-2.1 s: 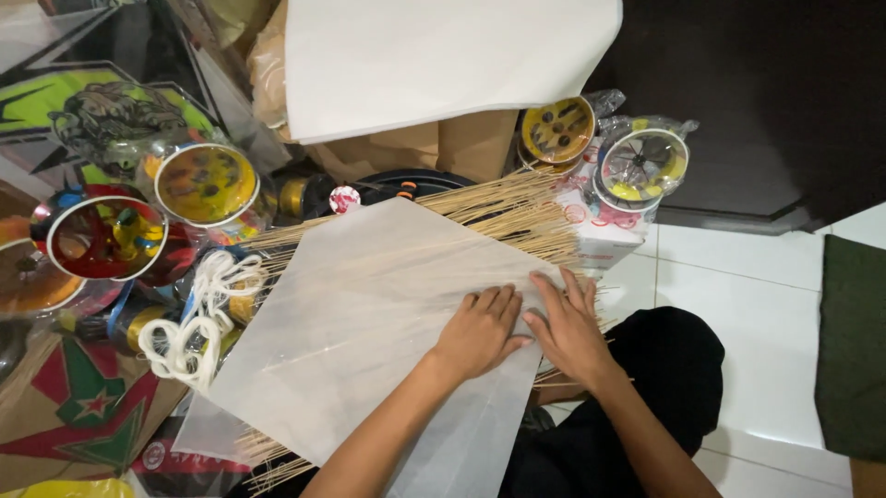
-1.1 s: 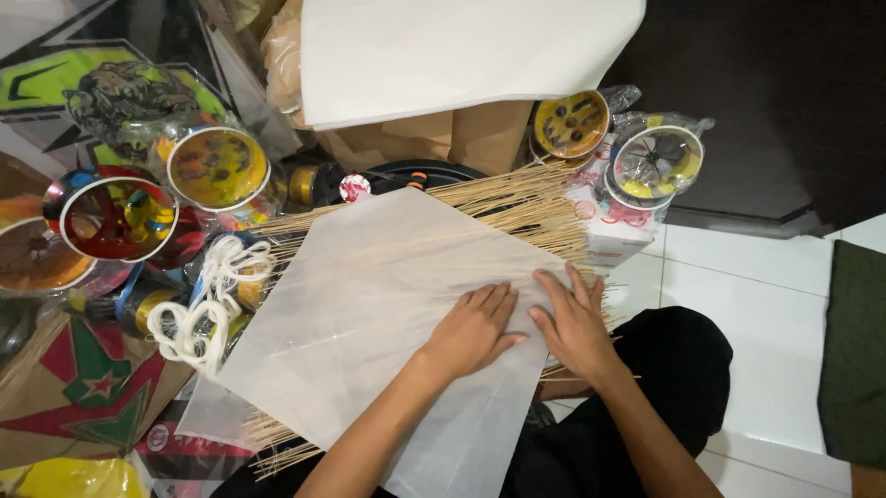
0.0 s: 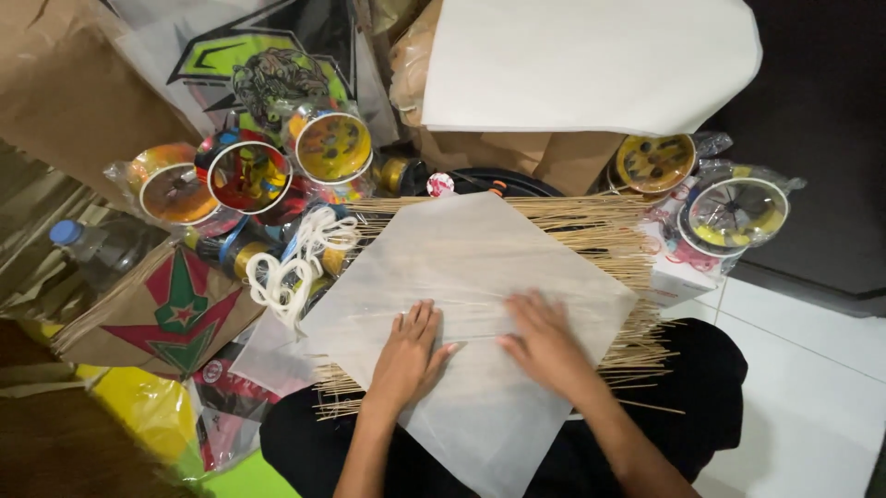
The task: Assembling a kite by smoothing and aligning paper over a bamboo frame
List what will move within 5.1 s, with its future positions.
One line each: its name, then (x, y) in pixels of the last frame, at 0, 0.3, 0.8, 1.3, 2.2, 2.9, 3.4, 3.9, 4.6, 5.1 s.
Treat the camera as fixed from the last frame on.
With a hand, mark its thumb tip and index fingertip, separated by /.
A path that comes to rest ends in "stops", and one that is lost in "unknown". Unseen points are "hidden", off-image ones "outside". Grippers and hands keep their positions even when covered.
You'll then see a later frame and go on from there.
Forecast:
left hand: (455, 348)/(436, 311) (449, 350)/(431, 310) (378, 341)/(353, 309) (369, 332)/(340, 311) (373, 332)/(345, 311) (359, 333)/(342, 310) (359, 334)/(343, 311) (359, 336)/(342, 313) (361, 336)/(340, 313) (369, 338)/(347, 313)
right hand: (501, 341)/(508, 303) (463, 356)/(465, 315) (464, 353)/(464, 313) (465, 352)/(465, 315) (464, 351)/(465, 314) (389, 329)/(377, 313) (362, 329)/(351, 308) (364, 329)/(355, 308) (376, 332)/(368, 312) (391, 319)/(384, 311)

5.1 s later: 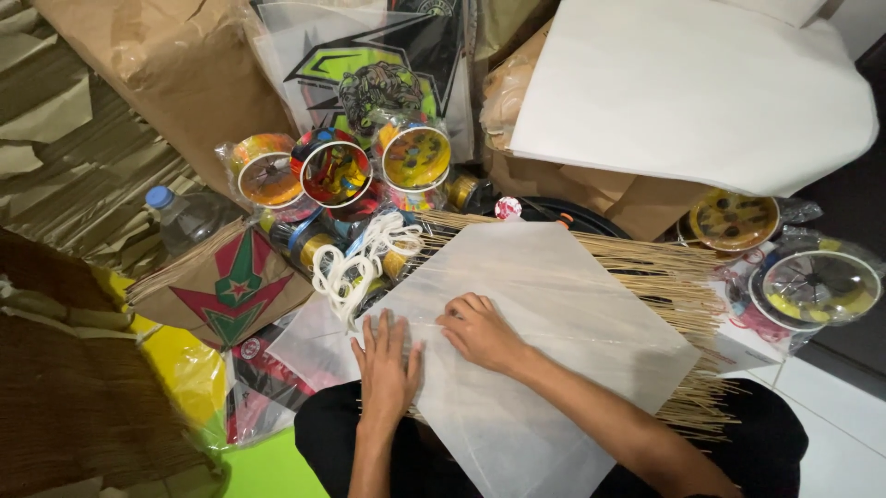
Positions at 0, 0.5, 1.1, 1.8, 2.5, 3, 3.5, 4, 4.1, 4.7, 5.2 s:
left hand: (421, 348)/(403, 320) (426, 347)/(397, 325) (444, 349)/(422, 322) (414, 343)/(387, 321) (424, 340)/(399, 324) (422, 340)/(399, 322) (423, 341)/(399, 323) (428, 342)/(406, 322) stops

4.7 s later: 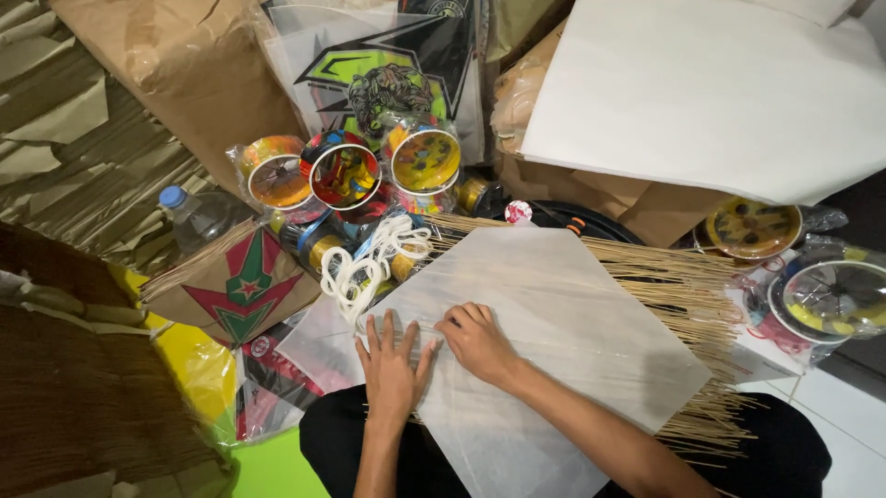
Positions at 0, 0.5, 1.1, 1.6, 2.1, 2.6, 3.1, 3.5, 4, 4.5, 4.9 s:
left hand: (437, 346)/(415, 324) (439, 347)/(416, 326) (435, 345)/(414, 325) (438, 348)/(426, 327) (441, 348)/(428, 327) (445, 348)/(423, 327) (444, 350)/(425, 330) (441, 352)/(427, 332) (440, 353)/(424, 335) (440, 350)/(426, 332) (492, 359)/(484, 338)
right hand: (446, 337)/(437, 329) (448, 338)/(438, 329) (448, 337)/(439, 331) (453, 342)/(441, 332) (496, 351)/(487, 335) (543, 362)/(534, 347) (609, 382)/(602, 360) (657, 391)/(650, 367) (694, 399)/(692, 377) (709, 390)/(722, 388) (687, 355)/(691, 374)

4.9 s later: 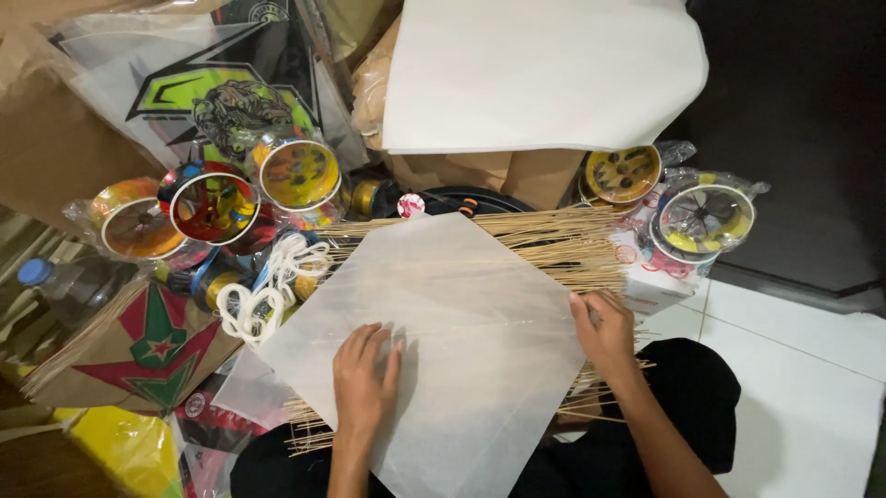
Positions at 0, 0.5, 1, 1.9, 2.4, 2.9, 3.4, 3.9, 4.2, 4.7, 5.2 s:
translucent white paper kite with bamboo frame: (432, 346) (433, 344) (436, 342) (445, 338) (440, 342) (445, 341) stops
left hand: (400, 350)/(389, 332) (424, 351)/(419, 330) (575, 266)/(589, 278) (629, 253)/(624, 224) (599, 246)/(595, 228) (617, 238)/(604, 223) (621, 247)/(602, 228) (649, 252)/(625, 231) (639, 242)/(620, 225) (633, 250)/(613, 229) (613, 266)/(616, 260)
right hand: (571, 299)/(579, 314) (555, 281)/(556, 287) (581, 266)/(573, 248) (634, 269)/(604, 248) (621, 264)/(591, 243) (627, 259)/(597, 243) (625, 259)/(598, 242) (648, 257)/(614, 241) (642, 255)/(611, 237) (639, 258)/(609, 240) (637, 257)/(631, 234)

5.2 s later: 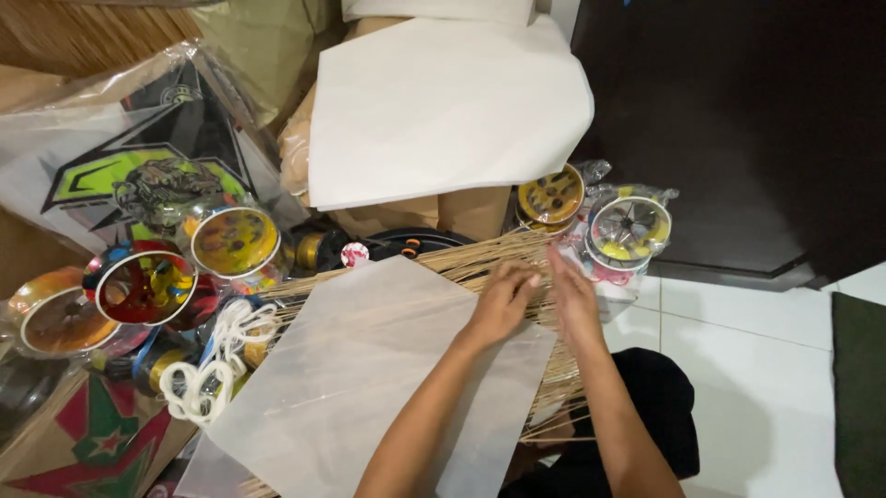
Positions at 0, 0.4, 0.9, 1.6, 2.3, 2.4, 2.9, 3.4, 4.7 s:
translucent white paper kite with bamboo frame: (386, 383) (388, 383) (391, 389) (387, 389) (383, 394) (383, 395) (385, 394) (384, 394) (375, 403)
left hand: (537, 283)/(541, 276) (532, 285)/(528, 293) (417, 309)/(417, 311) (263, 370)/(249, 354) (270, 399)/(252, 388) (269, 401)/(253, 388) (258, 413)/(249, 387) (258, 420)/(257, 394) (229, 428)/(235, 395)
right hand: (558, 271)/(551, 249) (541, 267)/(542, 282) (517, 292)/(521, 299) (491, 331)/(499, 304) (495, 341)/(501, 315) (496, 342)/(499, 316) (499, 341)/(499, 314) (498, 339)/(500, 313) (506, 349)/(496, 315)

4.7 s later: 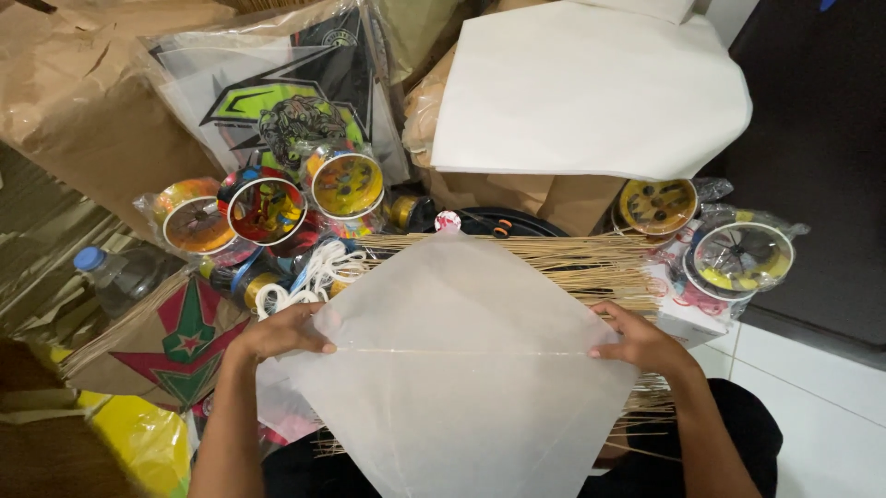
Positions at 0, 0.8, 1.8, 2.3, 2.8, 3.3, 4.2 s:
translucent white paper kite with bamboo frame: (461, 367) (438, 361) (416, 356) (413, 365) (404, 355) (400, 383) (412, 274)
left hand: (326, 351)/(333, 324) (287, 345)/(294, 313) (259, 356)/(267, 319) (254, 370)/(264, 328) (235, 372)/(239, 335) (231, 410)/(236, 370) (229, 333)/(209, 291)
right hand: (595, 354)/(589, 318) (588, 349)/(577, 311) (571, 328)/(556, 305) (568, 334)/(554, 295) (563, 298)/(549, 249) (568, 331)/(547, 286) (610, 236)/(619, 180)

